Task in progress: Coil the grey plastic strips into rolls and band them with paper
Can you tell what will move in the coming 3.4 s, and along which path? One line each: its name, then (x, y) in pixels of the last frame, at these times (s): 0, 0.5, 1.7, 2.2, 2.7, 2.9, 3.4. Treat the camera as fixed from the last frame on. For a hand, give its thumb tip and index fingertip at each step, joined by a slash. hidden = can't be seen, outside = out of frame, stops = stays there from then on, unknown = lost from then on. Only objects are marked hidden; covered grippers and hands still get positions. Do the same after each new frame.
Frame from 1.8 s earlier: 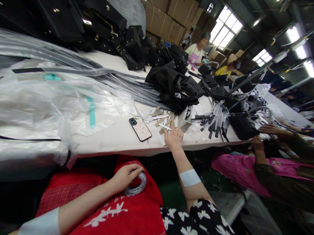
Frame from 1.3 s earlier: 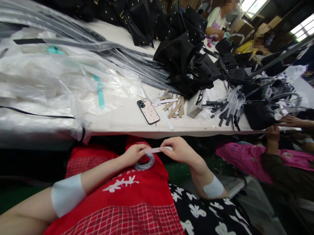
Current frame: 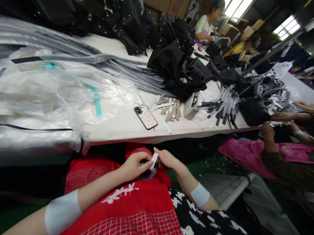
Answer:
grey plastic strip: (147, 171) (146, 171) (144, 160) (147, 159) (150, 158) (145, 153) (140, 147)
white paper band: (154, 161) (151, 159) (147, 156) (149, 156) (152, 157) (147, 152) (142, 145)
left hand: (152, 162)/(151, 167) (151, 160)/(149, 163) (149, 156)/(148, 154) unknown
right hand: (152, 151)/(153, 163) (154, 155)/(153, 162) (188, 124)/(188, 118) (197, 106)/(195, 109) (194, 115)/(194, 118) (187, 120)/(185, 122) (144, 148)/(146, 153)

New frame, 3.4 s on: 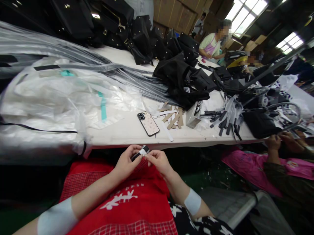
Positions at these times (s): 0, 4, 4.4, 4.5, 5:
grey plastic strip: (108, 67) (226, 179) (226, 161) (198, 166) (150, 167)
left hand: (143, 155)/(142, 150) (119, 188)/(119, 197) (130, 189)/(122, 203) (133, 185)/(127, 202) (136, 174)/(132, 186)

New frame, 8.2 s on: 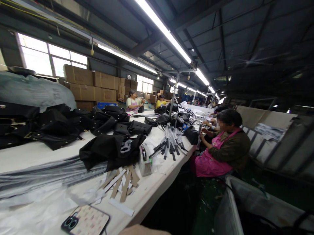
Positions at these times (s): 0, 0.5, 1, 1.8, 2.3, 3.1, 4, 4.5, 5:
white paper band: hidden hidden hidden hidden hidden hidden (112, 219) outside outside

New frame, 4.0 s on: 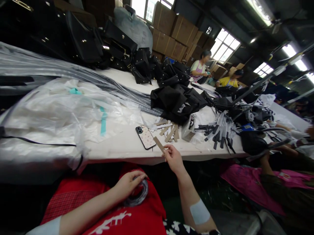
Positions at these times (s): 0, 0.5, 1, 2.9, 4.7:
grey plastic strip: (137, 192) (137, 191) (135, 192) (140, 193) (140, 165)
white paper band: (160, 146) (148, 182) (143, 183) (144, 184) (143, 165)
left hand: (147, 175)/(147, 180) (145, 171)/(147, 178) (145, 173)/(147, 179) (148, 186)/(146, 182) (145, 167)/(143, 163)
right hand: (164, 150)/(163, 147) (151, 185)/(150, 186) (143, 189)/(144, 193) (149, 184)/(146, 179) (176, 144)/(176, 147)

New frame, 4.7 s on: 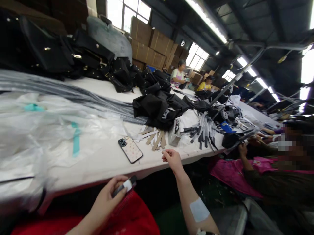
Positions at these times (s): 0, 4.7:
left hand: (130, 188)/(128, 183) (135, 179)/(135, 180)
right hand: (163, 153)/(163, 156) (174, 173)/(168, 170)

